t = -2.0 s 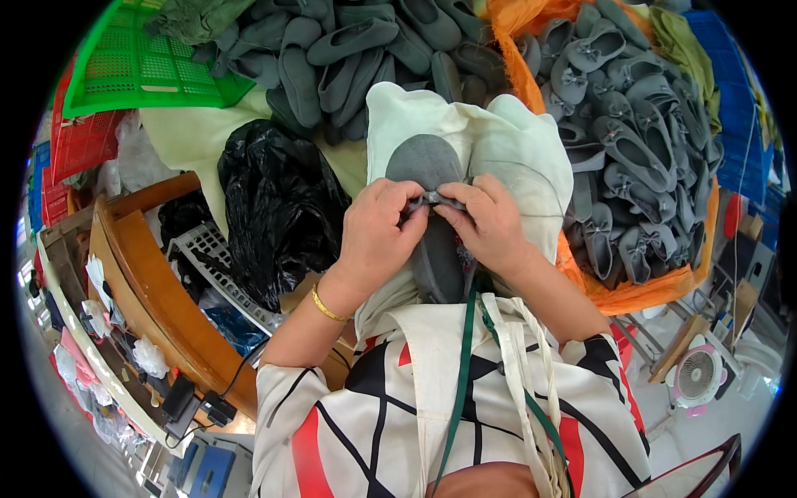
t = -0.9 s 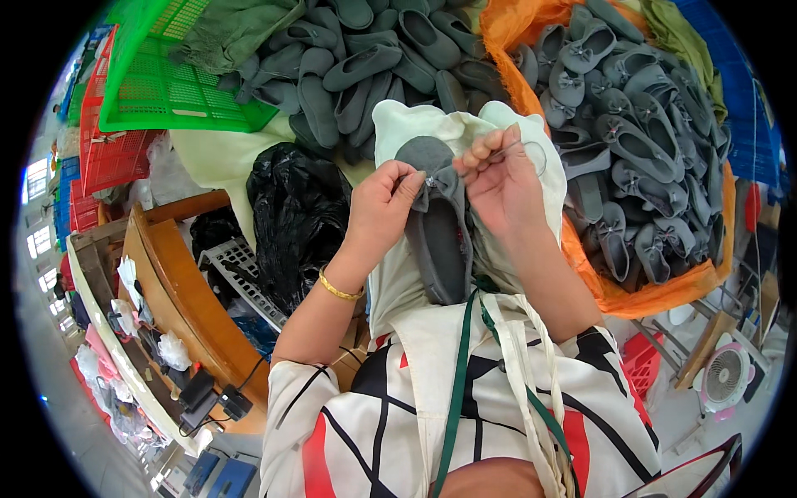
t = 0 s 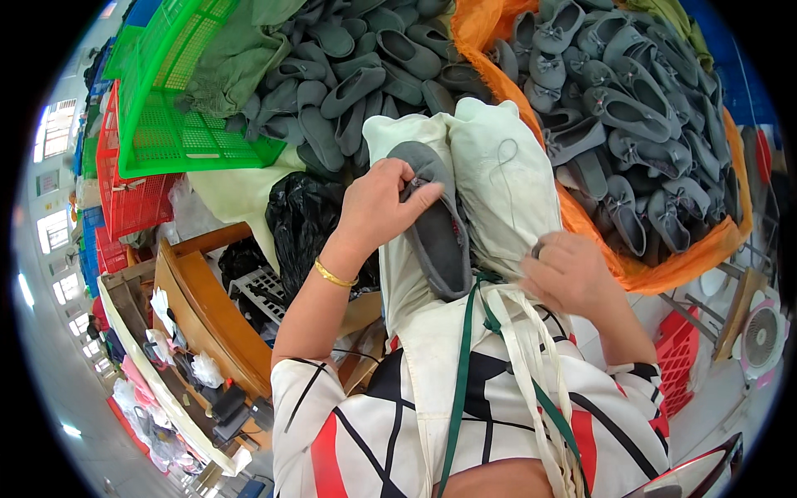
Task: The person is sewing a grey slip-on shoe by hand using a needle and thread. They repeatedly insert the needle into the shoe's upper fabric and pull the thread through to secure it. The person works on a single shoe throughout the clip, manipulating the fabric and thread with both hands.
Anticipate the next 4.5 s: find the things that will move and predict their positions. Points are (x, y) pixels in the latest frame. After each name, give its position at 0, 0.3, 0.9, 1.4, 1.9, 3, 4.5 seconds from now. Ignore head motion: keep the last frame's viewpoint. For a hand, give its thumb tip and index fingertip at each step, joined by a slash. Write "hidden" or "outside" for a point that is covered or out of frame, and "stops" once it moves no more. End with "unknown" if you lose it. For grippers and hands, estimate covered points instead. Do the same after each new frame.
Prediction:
needle with grey thread: (526, 269) (507, 213) (414, 196) (412, 194) (406, 193) (410, 189) (638, 128)
left hand: (427, 187)/(405, 181) (425, 174)/(395, 179) (402, 180)/(399, 191) (400, 182)/(396, 192) (394, 182)/(395, 183) (391, 178)/(396, 183) (399, 202)/(391, 186)
right hand: (529, 269)/(529, 263) (508, 224)/(506, 215) (427, 206)/(426, 206) (424, 204)/(423, 205) (416, 198)/(419, 192) (420, 193)/(423, 189) (673, 134)/(671, 142)

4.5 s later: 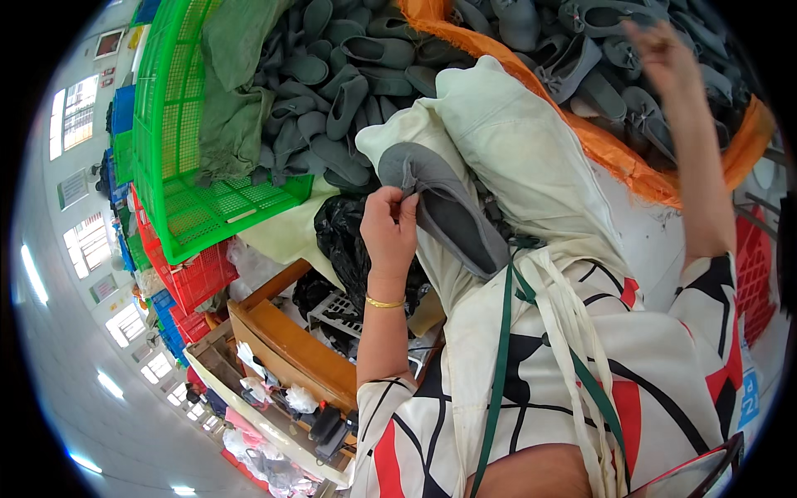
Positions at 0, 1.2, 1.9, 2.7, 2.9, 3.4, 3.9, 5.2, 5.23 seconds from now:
grey slip-on shoe with bow: (442, 209) (449, 211) (456, 208) (480, 250) (483, 251) (483, 263) (487, 252) stops
needle with grey thread: (629, 31) (413, 124) (445, 170) (493, 212) (492, 221) (531, 216) (620, 272) (626, 137) (642, 136)
left hand: (416, 197)/(402, 185) (441, 189)/(411, 168) (443, 174)/(440, 150) (482, 209)/(481, 198) (485, 209)/(483, 200) (479, 219)/(483, 201) (490, 207)/(487, 213) (468, 200)/(469, 208) (468, 199)/(469, 207)
right hand: (666, 25)/(669, 34) (408, 107)/(409, 127) (463, 138)/(466, 167) (505, 178)/(506, 201) (505, 197)/(511, 223) (529, 204)/(531, 195) (620, 282)/(618, 271) (642, 124)/(643, 129) (660, 120)/(662, 127)

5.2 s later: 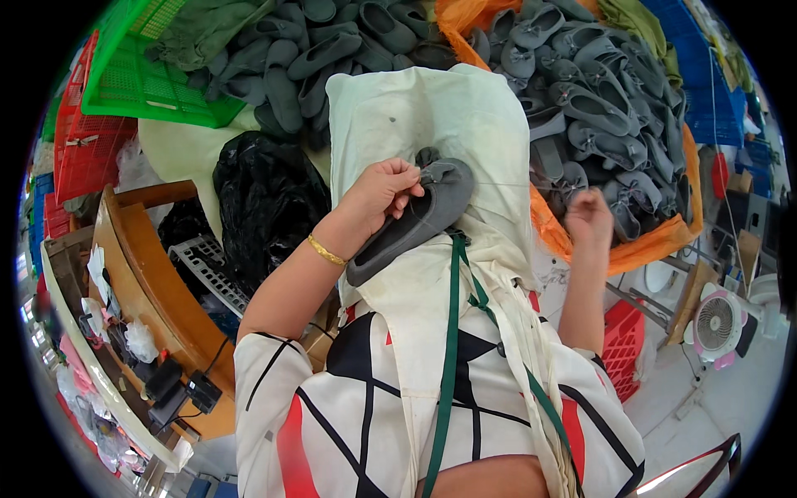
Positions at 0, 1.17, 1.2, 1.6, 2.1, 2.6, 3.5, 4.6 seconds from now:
needle with grey thread: (573, 192) (672, 299) (670, 291) (479, 201) (449, 187) (438, 176) (642, 164) (747, 256)
left hand: (419, 169)/(415, 178) (429, 182)/(419, 177) (430, 183)/(421, 177) (427, 179)/(420, 180) (426, 167)/(425, 178) (426, 177)/(424, 183) (428, 186)/(424, 182) (437, 172)/(430, 173)
right hand: (593, 186)/(593, 191) (666, 283)/(664, 283) (666, 281)/(664, 281) (488, 203)/(490, 192) (453, 202)/(457, 198) (452, 182)/(451, 177) (671, 164)/(667, 158) (753, 263)/(749, 259)

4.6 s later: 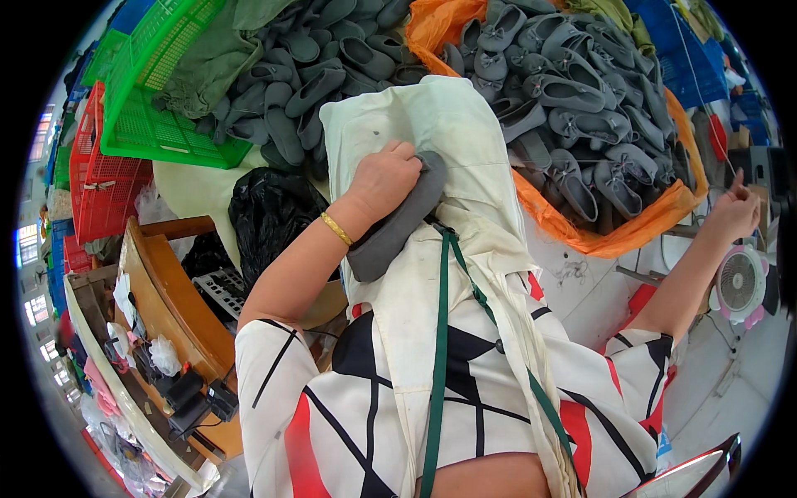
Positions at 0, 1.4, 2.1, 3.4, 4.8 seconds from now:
grey slip-on shoe with bow: (398, 218) (403, 219) (402, 216) (402, 212) (378, 195)
needle with grey thread: (746, 188) hidden hidden (448, 185) (425, 159)
small metal scissors: (440, 227) (465, 214) (431, 176) (433, 216) (433, 216)
left hand: (416, 173)/(411, 175) (408, 164)/(411, 167) (408, 165)/(410, 170) (411, 193)/(412, 186) (405, 203)/(395, 209)
right hand: (753, 193)/(748, 190) (462, 221)/(460, 228) (428, 179)/(448, 175) (455, 191)/(458, 183) (421, 180)/(437, 183)

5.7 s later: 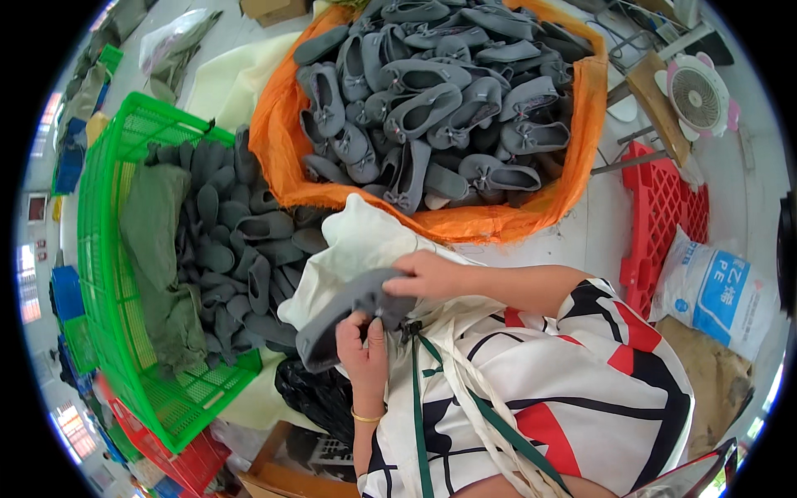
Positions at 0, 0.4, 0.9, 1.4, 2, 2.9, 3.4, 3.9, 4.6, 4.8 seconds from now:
needle with grey thread: hidden hidden (384, 292) (361, 335) (367, 352) (378, 355) (380, 357) (374, 355) (374, 368) (363, 371)
grey fabric bow: hidden (382, 321) (391, 325) (362, 343) (377, 354) (384, 358) (391, 360) (380, 359) (386, 353) (371, 347)
left hand: (376, 326)/(368, 316) (348, 318)/(344, 314) (378, 311)/(372, 310) (357, 351)/(357, 344) (375, 365)/(362, 359) (379, 369)/(366, 362) (386, 368)/(373, 360) (381, 366)/(369, 359) (390, 359)/(381, 349) (378, 353)/(366, 347)
right hand: (388, 287)/(399, 285) (443, 178)/(436, 184) (387, 300)/(388, 292) (369, 341)/(363, 332) (374, 346)/(369, 343) (387, 350)/(382, 353) (384, 357)/(389, 355) (375, 362)/(376, 347) (385, 367)/(381, 367) (365, 369)/(375, 370)

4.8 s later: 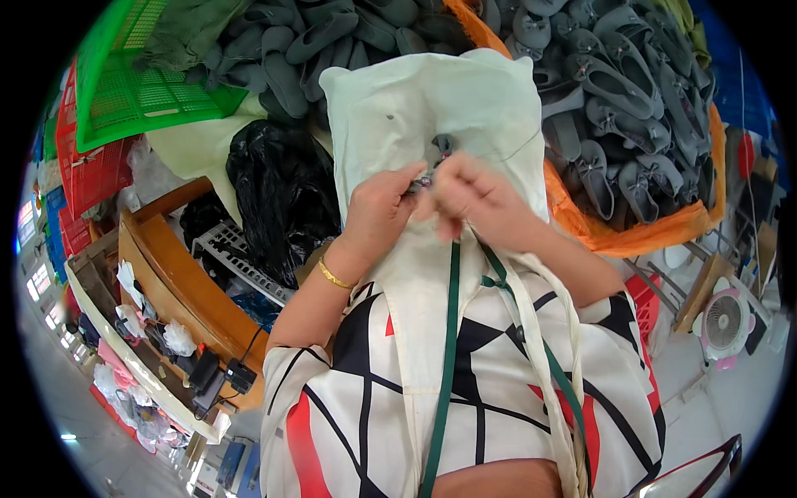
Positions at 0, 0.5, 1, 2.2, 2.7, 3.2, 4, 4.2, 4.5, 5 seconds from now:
grey slip-on shoe: (411, 42) (411, 42) (411, 42) (376, 59) (340, 117) (344, 166) (378, 166) stops
needle with grey thread: (430, 199) (738, 214) (465, 144) (485, 97) (472, 95) (468, 102) (424, 160) (416, 160) (413, 160) (409, 157)
grey fabric bow: (421, 182) (396, 162) (455, 146) (472, 97) (461, 93) (454, 101) (377, 171) (373, 166) (375, 165) (379, 168)
left hand: (425, 194)/(425, 176) (386, 173)/(386, 163) (455, 158)/(458, 152) (363, 71)/(354, 66) (350, 157)/(345, 137) (364, 155)/(356, 161) (394, 153)/(393, 149) (389, 147)/(387, 143) (390, 148)/(390, 143) (391, 153)/(393, 149)
right hand: (438, 200)/(444, 211) (748, 218)/(743, 217) (473, 152)/(471, 144) (490, 100)/(490, 90) (477, 92)/(480, 94) (476, 105)/(469, 103) (432, 164)/(425, 156) (423, 166)/(420, 164) stops

